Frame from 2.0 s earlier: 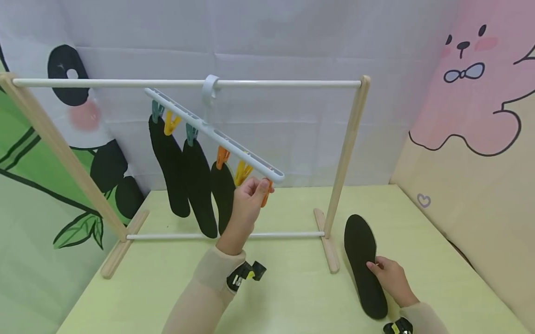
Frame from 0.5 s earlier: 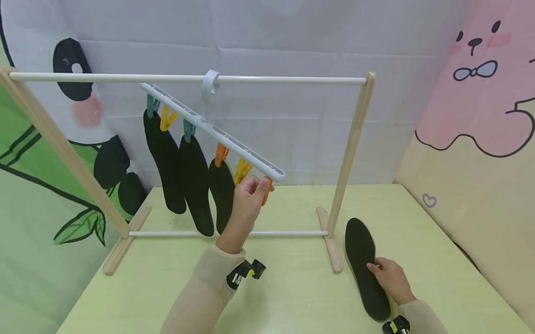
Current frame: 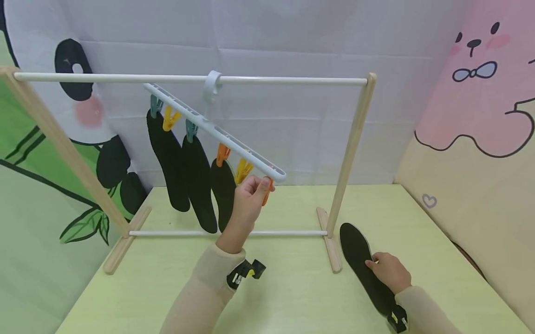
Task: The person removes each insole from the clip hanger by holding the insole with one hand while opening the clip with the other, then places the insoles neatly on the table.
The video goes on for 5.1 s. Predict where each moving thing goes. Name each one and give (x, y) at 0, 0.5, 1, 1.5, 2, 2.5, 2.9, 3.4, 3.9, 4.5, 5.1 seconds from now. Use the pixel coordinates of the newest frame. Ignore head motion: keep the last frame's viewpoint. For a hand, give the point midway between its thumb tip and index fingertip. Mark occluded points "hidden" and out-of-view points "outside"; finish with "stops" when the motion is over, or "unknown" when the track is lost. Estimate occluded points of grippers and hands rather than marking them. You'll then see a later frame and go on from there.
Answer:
black insole: (364, 267) (367, 271) (370, 277) (370, 283) (355, 262) stops
black insole: (223, 193) (223, 193) (223, 193) (223, 193) (223, 193) (223, 193) (223, 193) (223, 193) (223, 193) (223, 193) (267, 210)
pale blue clip hanger: (209, 128) (209, 128) (211, 131) (220, 131) (228, 131) (227, 130) (229, 130) (235, 131) stops
left hand: (261, 184) (261, 183) (263, 179) (269, 177) (265, 173) (234, 150) (240, 148) (244, 156) (249, 160) stops
right hand: (361, 264) (366, 268) (365, 272) (361, 274) (343, 270) (340, 269) (335, 264) (317, 251) (304, 244) (280, 239) (274, 238)

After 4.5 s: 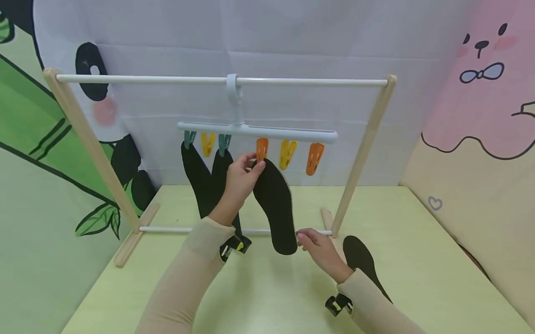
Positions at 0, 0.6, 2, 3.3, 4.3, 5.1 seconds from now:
left hand: (255, 160) (257, 160) (258, 145) stops
right hand: (286, 235) (281, 235) (280, 213) (279, 209) stops

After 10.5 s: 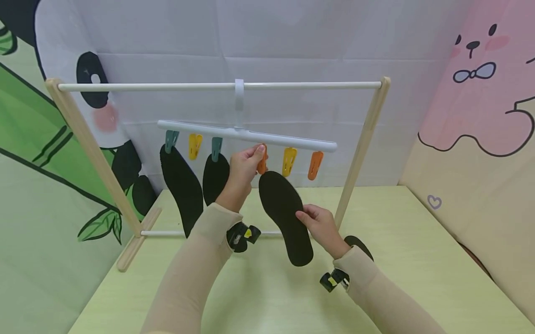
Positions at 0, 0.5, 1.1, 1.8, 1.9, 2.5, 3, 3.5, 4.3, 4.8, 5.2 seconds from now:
black insole: (286, 216) (286, 218) (288, 219) (289, 219) (289, 219) (292, 221) (297, 224) (301, 227) (308, 230) (309, 231) (312, 231)
right hand: (289, 214) (288, 215) (289, 216) (291, 217) (291, 217) (294, 218) (298, 222) (303, 225) (308, 225) (311, 226) (313, 227)

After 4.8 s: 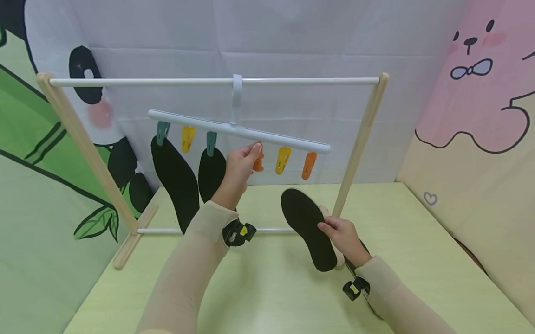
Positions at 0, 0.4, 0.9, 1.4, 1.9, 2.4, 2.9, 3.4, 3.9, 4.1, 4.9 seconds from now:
black insole: (308, 228) (311, 228) (314, 230) (317, 230) (317, 230) (318, 231) (325, 232) (330, 234) (334, 236) (336, 236) (346, 238)
right hand: (310, 223) (312, 224) (314, 225) (317, 226) (317, 225) (318, 225) (326, 227) (331, 230) (334, 231) (337, 231) (348, 235)

